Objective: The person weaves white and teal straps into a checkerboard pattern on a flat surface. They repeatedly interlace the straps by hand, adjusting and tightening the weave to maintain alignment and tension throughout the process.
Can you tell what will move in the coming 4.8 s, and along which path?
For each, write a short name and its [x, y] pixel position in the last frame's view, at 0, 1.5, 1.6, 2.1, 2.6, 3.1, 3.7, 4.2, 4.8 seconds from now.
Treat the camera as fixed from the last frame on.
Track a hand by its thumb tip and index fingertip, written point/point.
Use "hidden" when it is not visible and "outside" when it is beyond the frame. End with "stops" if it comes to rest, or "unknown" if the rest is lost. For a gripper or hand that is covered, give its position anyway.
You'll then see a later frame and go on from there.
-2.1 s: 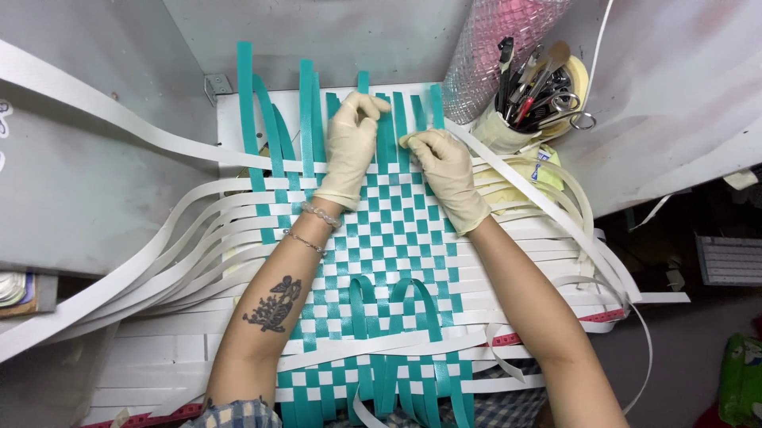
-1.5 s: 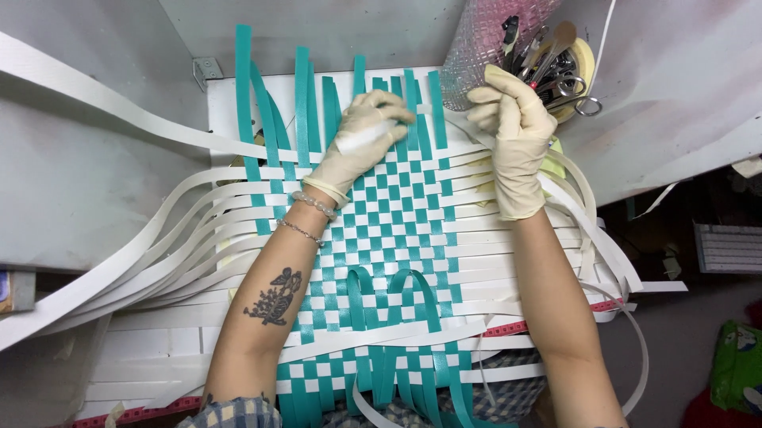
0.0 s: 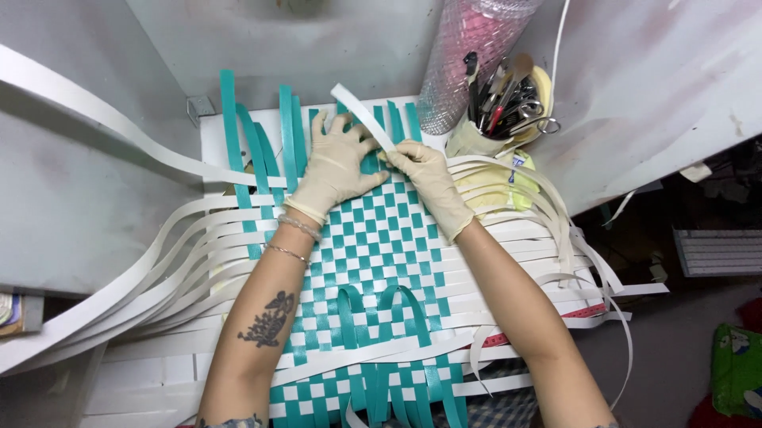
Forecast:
white weaving strap: [376, 131] [391, 129] [392, 131] [395, 124] [402, 120] [387, 124] [371, 156] [341, 128] [347, 137]
teal strap: [339, 110] [339, 110] [339, 110] [339, 110] [339, 110] [342, 115] [345, 121] [324, 108] [308, 132]
left hand: [385, 173]/[378, 148] [375, 157]/[375, 116] [374, 156]/[376, 118] [381, 135]/[379, 133] [364, 160]/[382, 142] [358, 138]/[347, 120] [362, 128]/[361, 128] [353, 116]/[353, 129] [357, 148]/[345, 124]
right hand: [384, 154]/[382, 156] [395, 153]/[392, 156] [394, 153]/[391, 156] [397, 150]/[390, 152] [397, 150]/[391, 150] [389, 148]/[388, 140] [382, 158]/[379, 137] [369, 165]/[366, 126] [361, 161]/[356, 144]

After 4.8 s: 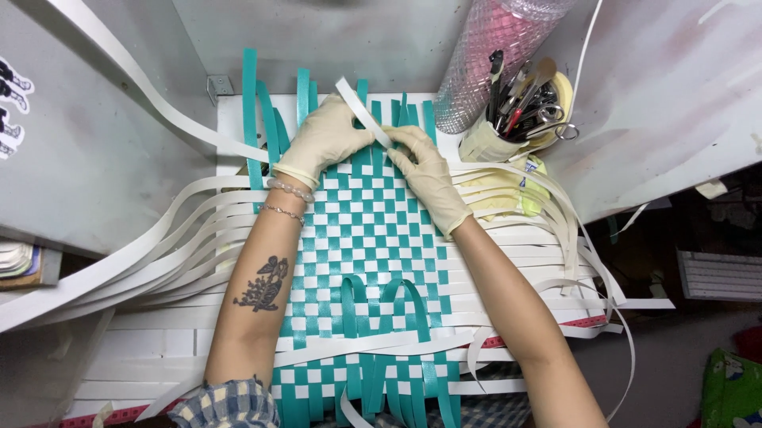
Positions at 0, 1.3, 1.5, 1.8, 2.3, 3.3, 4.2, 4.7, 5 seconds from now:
white weaving strap: [373, 126] [374, 136] [368, 140] [364, 150] [369, 139] [347, 127] [340, 108] stops
left hand: [382, 137]/[371, 113] [357, 140]/[363, 128] [359, 150]/[375, 131] [355, 159]/[369, 145] [351, 160]/[371, 139] [331, 131]/[328, 128] [313, 114]/[312, 114] [342, 127]/[322, 115] [344, 124]/[325, 116]
right hand: [384, 150]/[380, 133] [393, 149]/[389, 144] [390, 150]/[381, 141] [385, 151]/[378, 140] [390, 148]/[387, 144] [378, 159]/[373, 121] [357, 141]/[351, 98] stops

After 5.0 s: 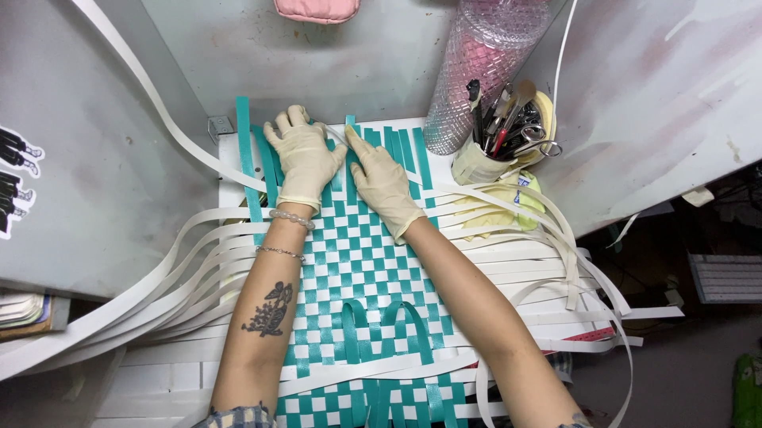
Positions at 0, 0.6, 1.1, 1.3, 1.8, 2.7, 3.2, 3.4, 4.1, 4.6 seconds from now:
white weaving strap: [337, 136] [339, 141] [343, 137] [343, 140] [339, 142] [319, 155] [310, 142] [311, 136] [311, 143] [317, 157]
teal strap: [350, 157] [350, 157] [350, 157] [350, 157] [345, 155] [316, 132] stops
teal strap: hidden hidden hidden hidden hidden hidden hidden [292, 141] [293, 148] [302, 163]
left hand: [341, 148]/[323, 142] [332, 126]/[316, 144] [332, 142]/[334, 130] [324, 148]/[330, 131] [312, 149]/[325, 127] [307, 152]/[316, 150] [283, 127]/[294, 121] [276, 116]/[274, 98] [280, 141]/[296, 133] [306, 155]/[297, 168]
right hand: [355, 166]/[346, 129] [355, 166]/[347, 128] [357, 162]/[351, 125] [357, 164]/[351, 127] [351, 167]/[345, 130] [352, 159]/[347, 120] [336, 171]/[321, 134] [338, 169]/[333, 128] [341, 167]/[334, 134] [344, 164]/[334, 138]

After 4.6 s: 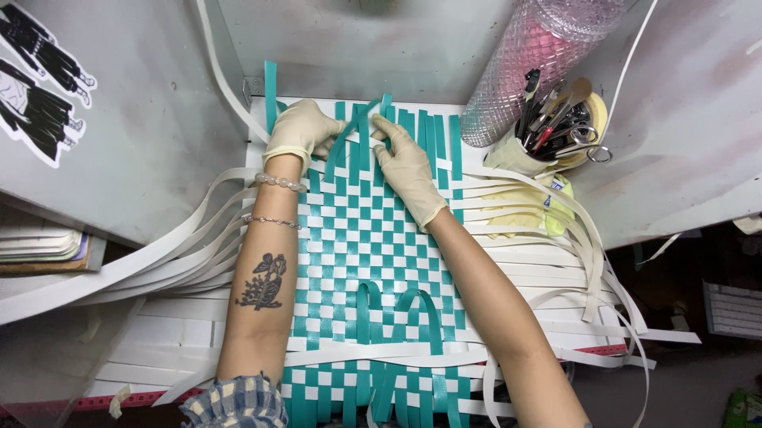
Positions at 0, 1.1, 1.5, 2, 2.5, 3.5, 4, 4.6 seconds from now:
white weaving strap: [355, 137] [355, 115] [354, 136] [355, 140] [353, 148] [357, 124] [352, 130] [351, 132]
teal strap: [341, 140] [332, 120] [339, 123] [342, 119] [333, 120] [343, 118] [333, 116] [333, 116]
left hand: [344, 133]/[333, 145] [331, 100]/[328, 96] [350, 107]/[356, 107] [333, 137]/[343, 126] [309, 146]/[319, 143] [359, 132]/[356, 136] [338, 131]/[341, 135] [337, 130]/[336, 123]
right hand: [381, 147]/[374, 118] [382, 135]/[381, 140] [377, 142]/[371, 138] [381, 143]/[371, 124] [381, 141]/[369, 118] [350, 140]/[355, 126] [360, 136]/[358, 138] [360, 137]/[360, 141]

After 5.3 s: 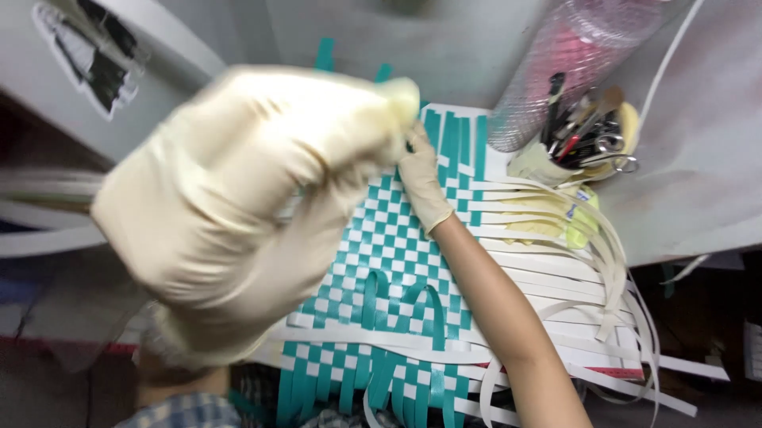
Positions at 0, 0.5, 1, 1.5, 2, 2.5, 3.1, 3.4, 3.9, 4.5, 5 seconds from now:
white weaving strap: [443, 160] [372, 131] [378, 124] [384, 121] [377, 129] [371, 127] [371, 128] [370, 126] [365, 138] stops
left hand: [332, 134]/[321, 127] [497, 196]/[514, 179] [669, 77]/[682, 75] [547, 160]/[572, 89] [361, 125]/[379, 87] [342, 128]/[336, 116] [363, 121]/[352, 139] [363, 103]/[355, 138] [360, 100]/[352, 138] [340, 117]/[341, 127] [353, 119]/[352, 116]
right hand: [387, 138]/[387, 131] [397, 140]/[398, 147] [392, 132]/[393, 130] [396, 129]/[398, 128] [393, 136]/[392, 131] [395, 144]/[391, 125] [395, 145]/[390, 124] [394, 144]/[395, 115] [386, 150]/[387, 120] [393, 145]/[392, 121] [398, 141]/[393, 118]

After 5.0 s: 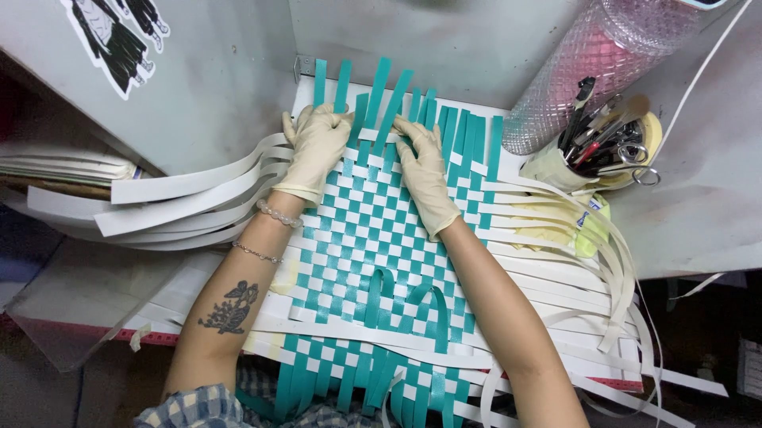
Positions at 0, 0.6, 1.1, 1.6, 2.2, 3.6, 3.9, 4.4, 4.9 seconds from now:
white weaving strap: [368, 134] [382, 136] [368, 119] [338, 106] [340, 104] [245, 76] [198, 74] [216, 144] [219, 135]
left hand: [354, 117]/[353, 114] [366, 127]/[359, 132] [337, 102]/[338, 109] [313, 96]/[316, 90] [320, 97]/[327, 103] [315, 98]/[314, 91] [298, 113]/[277, 116] outside/[4, 215] [163, 232]/[136, 183]
right hand: [398, 141]/[394, 118] [402, 139]/[394, 113] [397, 141]/[397, 111] [380, 143]/[379, 111] [361, 158]/[356, 117] [350, 162]/[348, 124] [348, 155]/[360, 108] [339, 150]/[359, 101] [356, 158]/[379, 110]

